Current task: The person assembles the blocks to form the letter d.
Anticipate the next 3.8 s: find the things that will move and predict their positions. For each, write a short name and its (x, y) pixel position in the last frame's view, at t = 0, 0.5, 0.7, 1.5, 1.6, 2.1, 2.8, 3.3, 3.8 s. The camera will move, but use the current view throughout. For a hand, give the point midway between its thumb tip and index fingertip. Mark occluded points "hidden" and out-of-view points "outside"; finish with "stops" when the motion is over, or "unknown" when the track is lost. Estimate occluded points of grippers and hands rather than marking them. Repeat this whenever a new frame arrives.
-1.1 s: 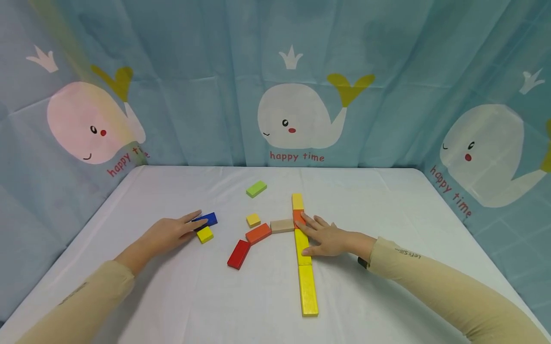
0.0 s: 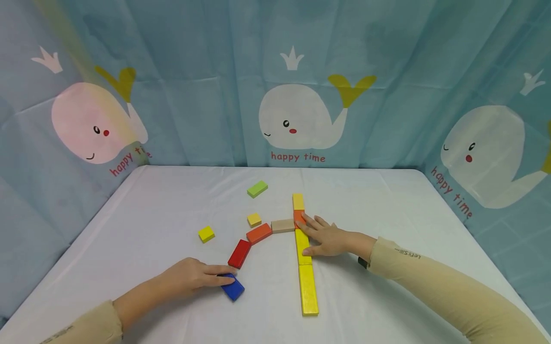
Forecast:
blue rectangular block: (231, 286) (239, 286) (239, 286) (242, 285) (242, 285) (242, 285) (239, 278) stops
left hand: (219, 285) (230, 301) (230, 300) (232, 295) (232, 295) (235, 293) (249, 200) (253, 196) (247, 198)

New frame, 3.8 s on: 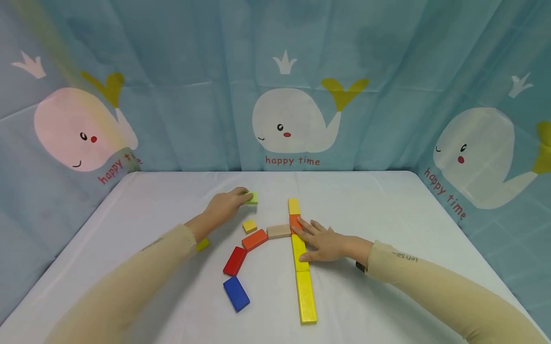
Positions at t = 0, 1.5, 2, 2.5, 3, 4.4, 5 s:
light green rectangular block: (251, 198) (266, 315) (265, 315) (262, 314) (262, 314) (262, 314) hidden
bright yellow square block: (203, 245) (203, 245) (203, 245) (203, 245) (200, 241) (253, 288) (291, 312)
left hand: (242, 203) (261, 327) (260, 324) (251, 307) (200, 252) (253, 300) (292, 326)

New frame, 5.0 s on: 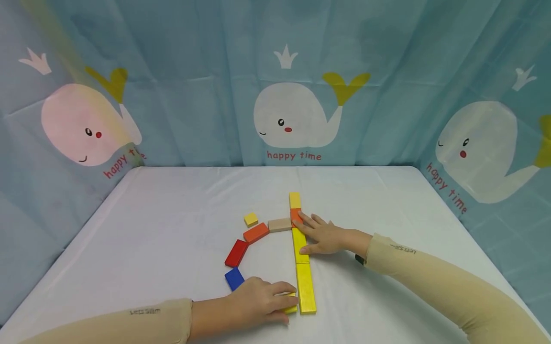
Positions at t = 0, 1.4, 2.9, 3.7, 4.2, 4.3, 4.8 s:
blue rectangular block: (234, 278) (234, 278) (241, 291) (238, 285) stops
left hand: (291, 316) (270, 311) (240, 299) (223, 274) (225, 241) (228, 232) (240, 225)

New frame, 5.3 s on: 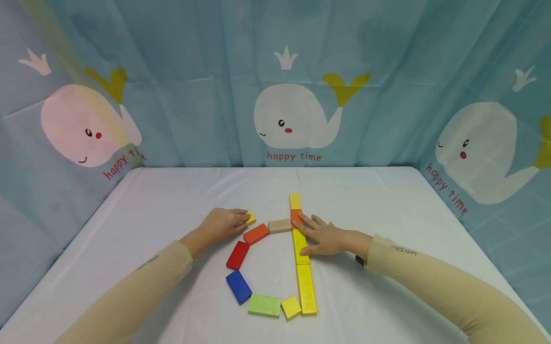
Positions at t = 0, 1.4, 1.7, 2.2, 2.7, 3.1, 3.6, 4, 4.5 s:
pale yellow square block: (251, 219) (320, 339) (320, 339) (319, 328) stops
left hand: (241, 223) outside outside outside (292, 330) (288, 335) (288, 335) (288, 339) (279, 320)

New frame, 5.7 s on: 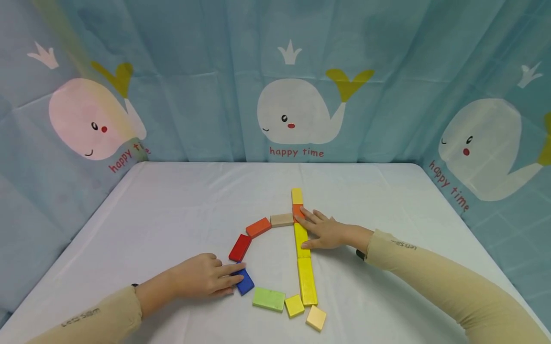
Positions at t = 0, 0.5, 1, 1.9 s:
left hand: (235, 288) (238, 288) (229, 268) (242, 243)

